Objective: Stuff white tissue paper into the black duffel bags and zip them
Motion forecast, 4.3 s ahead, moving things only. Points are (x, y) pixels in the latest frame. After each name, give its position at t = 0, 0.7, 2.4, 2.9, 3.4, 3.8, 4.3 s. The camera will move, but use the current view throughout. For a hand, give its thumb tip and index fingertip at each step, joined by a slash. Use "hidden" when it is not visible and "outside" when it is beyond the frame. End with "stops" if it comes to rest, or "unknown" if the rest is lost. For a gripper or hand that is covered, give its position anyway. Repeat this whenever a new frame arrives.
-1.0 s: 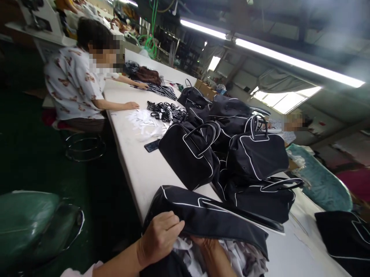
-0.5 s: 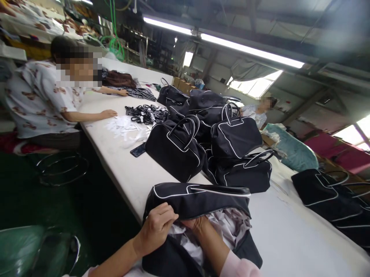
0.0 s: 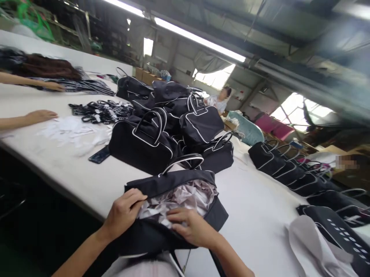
black duffel bag with white piping: (171, 214) (170, 202) (177, 202) (171, 211) (180, 205) (167, 202) (163, 202)
crumpled white tissue paper: (176, 202) (179, 188) (185, 190) (176, 194) (196, 195) (166, 187) (162, 186)
left hand: (145, 196)/(149, 198) (141, 188)/(143, 184) (164, 204)/(163, 206) unknown
right hand: (173, 226)/(165, 224) (128, 201)/(113, 208) (195, 219)/(190, 218) (224, 233)/(221, 228) (211, 222)/(208, 216) (210, 224)/(206, 212) (211, 218)/(210, 215)

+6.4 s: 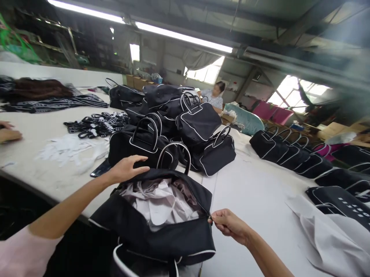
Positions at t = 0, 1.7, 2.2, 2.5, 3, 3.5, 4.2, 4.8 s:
black duffel bag with white piping: (156, 215) (217, 199) (182, 219) (167, 216) (166, 212) (156, 219) (157, 223) (161, 231)
crumpled white tissue paper: (159, 202) (219, 202) (184, 208) (182, 207) (178, 204) (172, 221) (166, 226) (161, 231)
left hand: (150, 169)/(149, 160) (195, 199)/(196, 198) unknown
right hand: (211, 218)/(210, 224) (227, 137)/(228, 145) (159, 184)/(162, 189) (138, 190)/(141, 193) (175, 162)/(173, 164) (182, 200)/(180, 206) (191, 216)/(183, 203) (187, 205)/(185, 212)

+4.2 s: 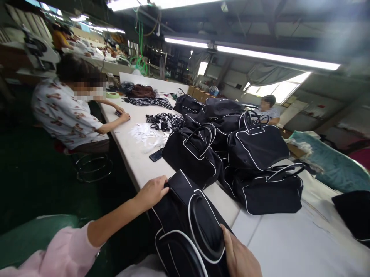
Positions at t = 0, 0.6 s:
black duffel bag with white piping: (194, 229) (198, 241)
left hand: (167, 187)/(167, 185) (173, 191)/(169, 195)
right hand: (230, 249)/(221, 227) (230, 233)/(223, 239)

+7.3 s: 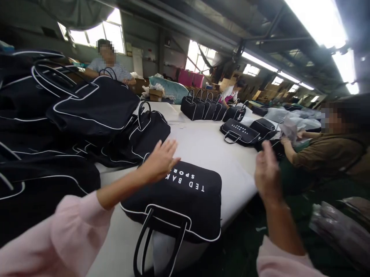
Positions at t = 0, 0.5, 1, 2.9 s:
left hand: (180, 156)/(179, 141) (173, 167)/(170, 159) (152, 154)/(151, 141) (132, 243)/(136, 240)
right hand: (262, 158)/(265, 150) (178, 176)/(185, 167) (219, 166)/(230, 153) unknown

